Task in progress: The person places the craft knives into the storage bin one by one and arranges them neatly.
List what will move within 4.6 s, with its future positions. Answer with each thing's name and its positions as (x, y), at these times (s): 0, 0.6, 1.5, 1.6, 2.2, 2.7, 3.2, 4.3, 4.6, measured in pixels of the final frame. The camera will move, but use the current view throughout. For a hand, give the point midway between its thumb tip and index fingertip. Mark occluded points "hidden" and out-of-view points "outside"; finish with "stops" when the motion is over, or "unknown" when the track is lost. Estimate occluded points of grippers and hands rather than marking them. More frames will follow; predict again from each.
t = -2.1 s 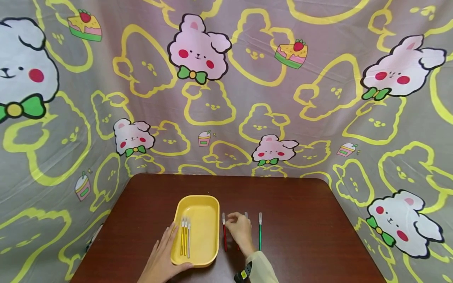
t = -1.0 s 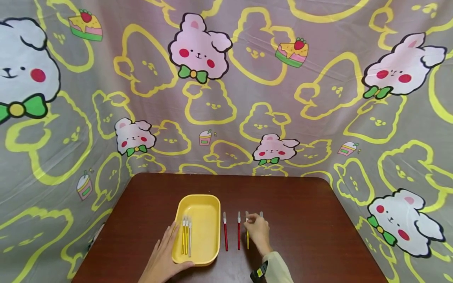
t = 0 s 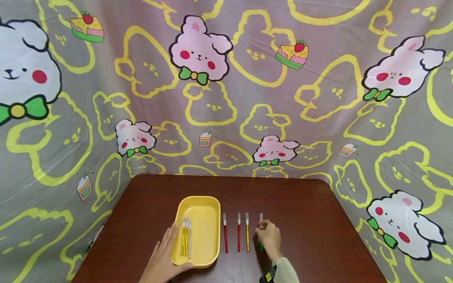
green craft knife: (261, 233) (264, 232) (264, 232) (264, 232) (262, 228) (256, 223) (247, 221) (216, 224) (210, 225)
right hand: (258, 227) (262, 230) (264, 231) (264, 231) (262, 226) (257, 222) (248, 221) (216, 223) (211, 224)

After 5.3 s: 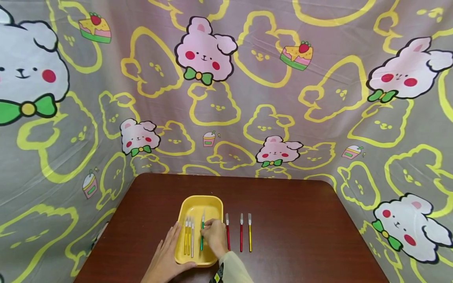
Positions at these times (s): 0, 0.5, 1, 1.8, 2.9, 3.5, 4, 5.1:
green craft knife: (202, 231) (198, 238) stops
right hand: (202, 229) (198, 235) (196, 237) (197, 232) (220, 220) (233, 223) (242, 226) (247, 232)

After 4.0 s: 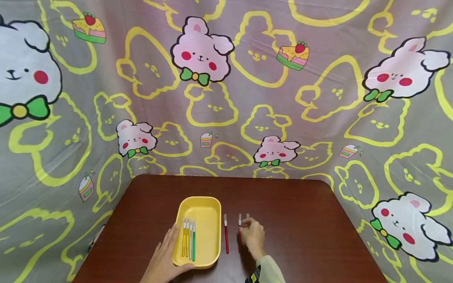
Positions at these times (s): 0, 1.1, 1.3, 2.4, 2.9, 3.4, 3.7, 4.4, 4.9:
gold craft knife: (248, 233) (247, 233) (246, 233) (244, 229) (236, 227) (227, 225) (219, 226) (205, 229) (200, 234)
right hand: (241, 227) (246, 232) (246, 231) (243, 227) (236, 226) (225, 224) (218, 225) (205, 228) (200, 232)

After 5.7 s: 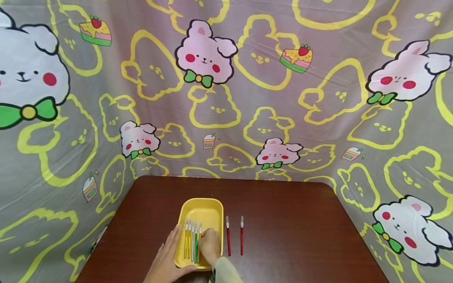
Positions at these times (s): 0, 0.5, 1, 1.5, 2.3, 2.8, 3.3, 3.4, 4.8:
right hand: (200, 241) (199, 241) (202, 236) (206, 229) (221, 224) (229, 225) (237, 226) (239, 228) (241, 235)

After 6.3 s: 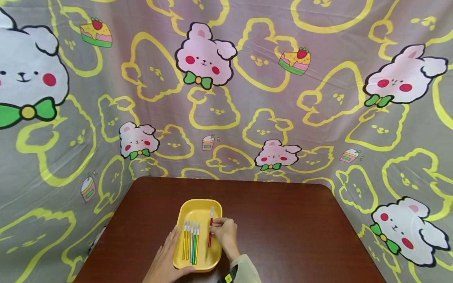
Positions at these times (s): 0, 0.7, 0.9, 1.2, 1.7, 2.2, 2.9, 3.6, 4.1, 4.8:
red craft knife: (211, 227) (200, 236) (199, 240) stops
right hand: (210, 227) (199, 236) (199, 239) (200, 241) (200, 243) (201, 240) (205, 229) (220, 224) (226, 227) (228, 232)

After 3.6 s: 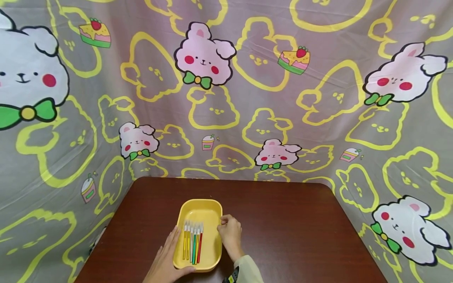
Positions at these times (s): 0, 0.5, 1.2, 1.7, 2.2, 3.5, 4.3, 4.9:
red craft knife: (227, 237) (227, 237) (227, 237) (228, 237) (229, 236) (228, 233) (218, 228) (209, 233)
right hand: (220, 224) (227, 227) (228, 232) (227, 234) (228, 235) (228, 231) (218, 225) (209, 229)

